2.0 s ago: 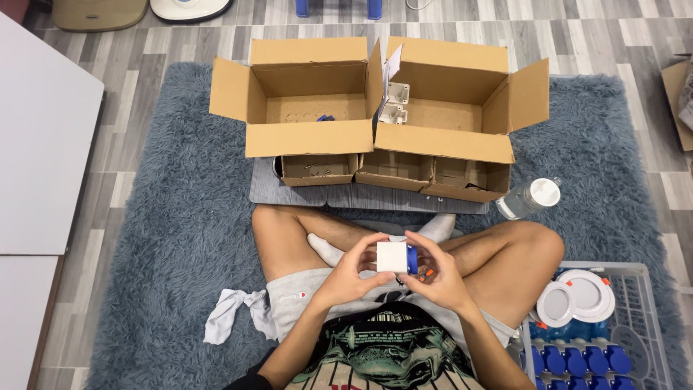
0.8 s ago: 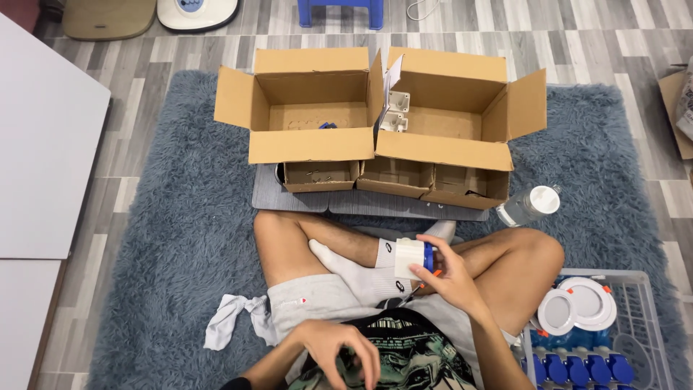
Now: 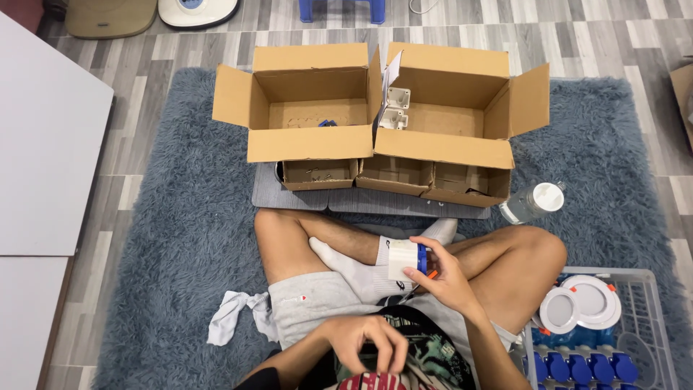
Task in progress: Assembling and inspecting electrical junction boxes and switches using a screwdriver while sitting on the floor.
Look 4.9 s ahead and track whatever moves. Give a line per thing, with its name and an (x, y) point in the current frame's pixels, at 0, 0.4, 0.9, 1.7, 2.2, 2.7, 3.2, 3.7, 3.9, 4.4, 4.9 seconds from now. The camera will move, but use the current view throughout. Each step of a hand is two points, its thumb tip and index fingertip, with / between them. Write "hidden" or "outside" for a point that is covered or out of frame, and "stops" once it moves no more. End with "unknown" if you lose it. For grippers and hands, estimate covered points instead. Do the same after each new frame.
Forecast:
assembled white socket box with blue cap: (407, 259) (436, 251) (629, 282) (402, 263) (394, 258) (389, 263) (390, 254) (391, 256) (390, 250) (411, 245) (444, 264)
left hand: (368, 377)/(376, 374) (366, 292)/(362, 290) (177, 280)/(182, 292) (385, 267)/(389, 241) (386, 275)/(385, 239) (377, 257)/(386, 242) (392, 275)/(388, 239) (378, 247)/(388, 235) (388, 257)/(388, 229) (403, 257)/(403, 228) (439, 282)/(448, 255)
right hand: (408, 274)/(412, 240) (430, 266)/(444, 235) (610, 286)/(656, 276) (397, 278)/(404, 256) (387, 286)/(401, 233) (389, 285)/(396, 247) (402, 258)/(396, 233) (393, 275)/(398, 239) (390, 273)/(398, 232) (406, 265)/(422, 228) (449, 270)/(453, 247)

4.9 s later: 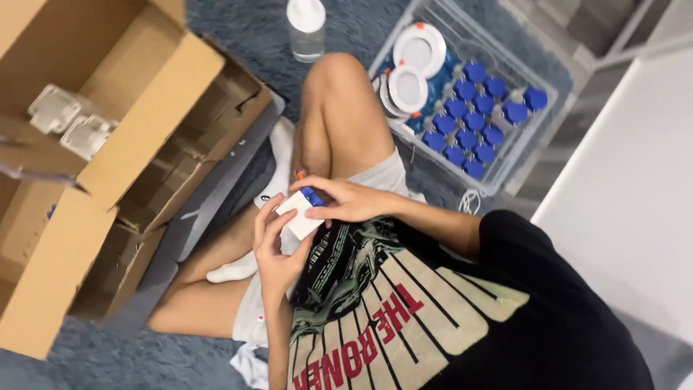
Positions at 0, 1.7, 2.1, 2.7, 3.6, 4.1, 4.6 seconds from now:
blue socket cover with black insert: (60, 223) (60, 223) (60, 223) (60, 223) (68, 203) outside (205, 296)
left hand: (317, 229)/(295, 208) (281, 228)/(268, 218) (284, 252)/(273, 235) (43, 249)/outside (92, 215)/(74, 200) (8, 283)/outside (234, 297)/(191, 289)

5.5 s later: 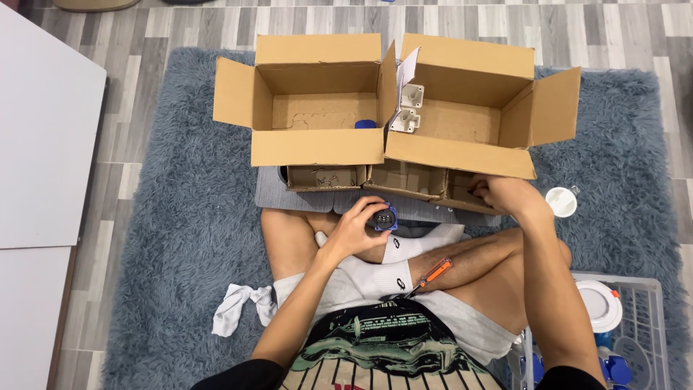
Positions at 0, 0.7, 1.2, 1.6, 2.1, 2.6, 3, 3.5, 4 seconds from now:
blue socket cover with black insert: (382, 220) (386, 215) (389, 205) stops
thin black gasket: (476, 194) (467, 199) (420, 226) (401, 233) (395, 233) (392, 227) (393, 222) (392, 219) (391, 216)
left hand: (386, 232)/(386, 207) (386, 226)/(388, 202) (391, 230)/(392, 208) (389, 233)/(392, 234) (382, 232)/(385, 237) (379, 228)/(381, 229) (380, 221)/(382, 221) stops
right hand: (475, 197)/(477, 185) (477, 200)/(475, 192) (430, 228)/(430, 225) (410, 237)/(409, 233) (406, 237)/(404, 233) (406, 231)/(402, 229) (404, 222)/(401, 220) stops

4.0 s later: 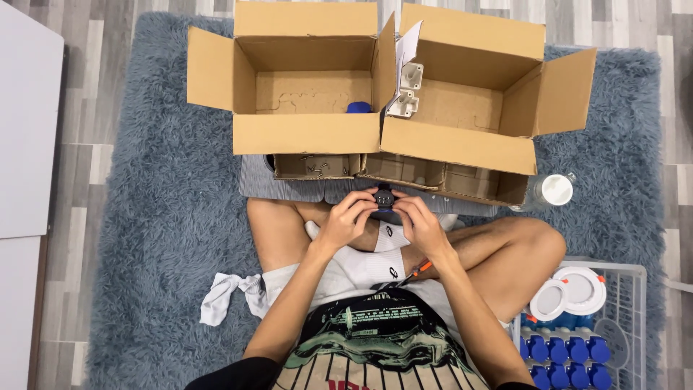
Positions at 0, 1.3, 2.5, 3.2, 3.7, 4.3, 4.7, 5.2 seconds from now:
blue socket cover with black insert: (384, 199) (384, 204) (396, 226) (392, 234) (375, 236) (353, 237) stops
white junction box base: (410, 76) (410, 76) (410, 76) (410, 76) (410, 76) (410, 76) (416, 75) (464, 74)
left hand: (375, 205)/(378, 208) (382, 217)/(374, 193) (385, 224)/(388, 217) (384, 227)/(392, 211) (362, 230)/(370, 209) (348, 248)/(347, 210) stops
right hand: (396, 205)/(392, 205) (398, 199)/(396, 191) (407, 219)/(409, 217) (406, 225)/(408, 218) (423, 194)/(424, 186) (410, 108)/(420, 84) (406, 93)/(416, 78) (457, 74)/(478, 76)

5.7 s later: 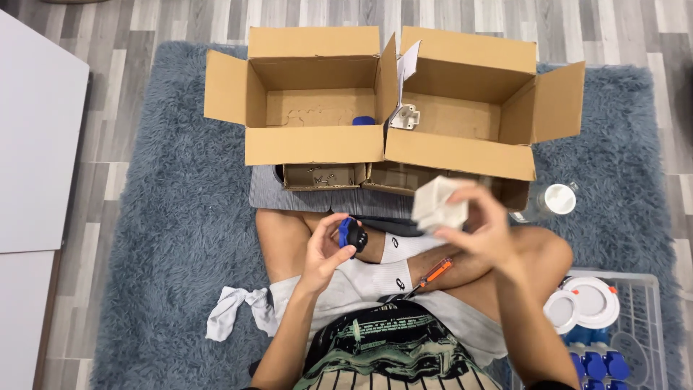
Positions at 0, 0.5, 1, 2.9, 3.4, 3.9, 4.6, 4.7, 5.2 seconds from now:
blue socket cover with black insert: (352, 235) (369, 247) (383, 259) (383, 254) (379, 248) (380, 251) (378, 254) (379, 252) (377, 260)
white junction box base: (441, 206) (395, 259) (401, 255) (397, 226) (390, 220) (391, 222) (390, 228) (390, 226) (389, 237)
left hand: (356, 250)/(346, 215) (382, 269)/(366, 229) (391, 276)/(390, 246) unknown
right hand: (430, 234)/(447, 202) (380, 281)/(385, 238) (383, 277)/(390, 242) (385, 273)/(387, 235) (381, 268)/(384, 230) (381, 270)/(383, 232) (382, 271)/(382, 235) (383, 270)/(382, 235) (382, 278)/(381, 243)

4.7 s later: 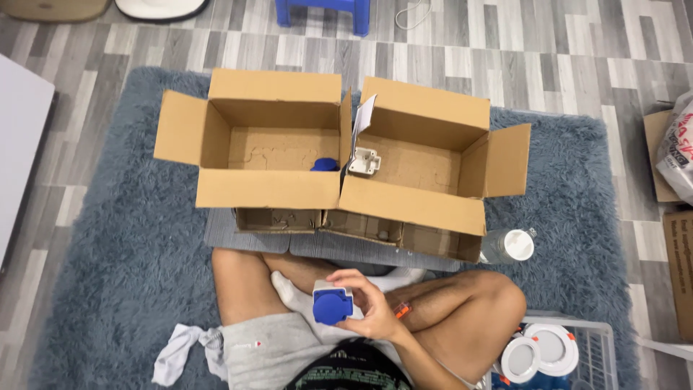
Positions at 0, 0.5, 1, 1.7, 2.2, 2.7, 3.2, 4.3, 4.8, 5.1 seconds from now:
blue socket cover with black insert: (332, 307) (330, 316) (336, 309) (322, 331) (294, 331) (267, 302) (267, 302) (267, 297) stops
white junction box base: (331, 289) (330, 298) (338, 293) (325, 315) (300, 319) (281, 297) (280, 296) (282, 291) stops
left hand: (192, 357)/(189, 358) (230, 336)/(230, 338) (218, 344)/(208, 331) (289, 307)/(295, 300) (315, 331)/(309, 289) (271, 291)/(275, 280) (272, 294)/(276, 280) (266, 287)/(278, 274) stops
right hand: (336, 326)/(336, 289) (335, 335)/(334, 299) (338, 328)/(341, 293) (324, 350)/(326, 313) (297, 353)/(294, 318) (336, 226)/(353, 212) (324, 208)/(341, 201) (379, 196)/(378, 186) (384, 185)/(382, 184) (386, 181)/(384, 180)

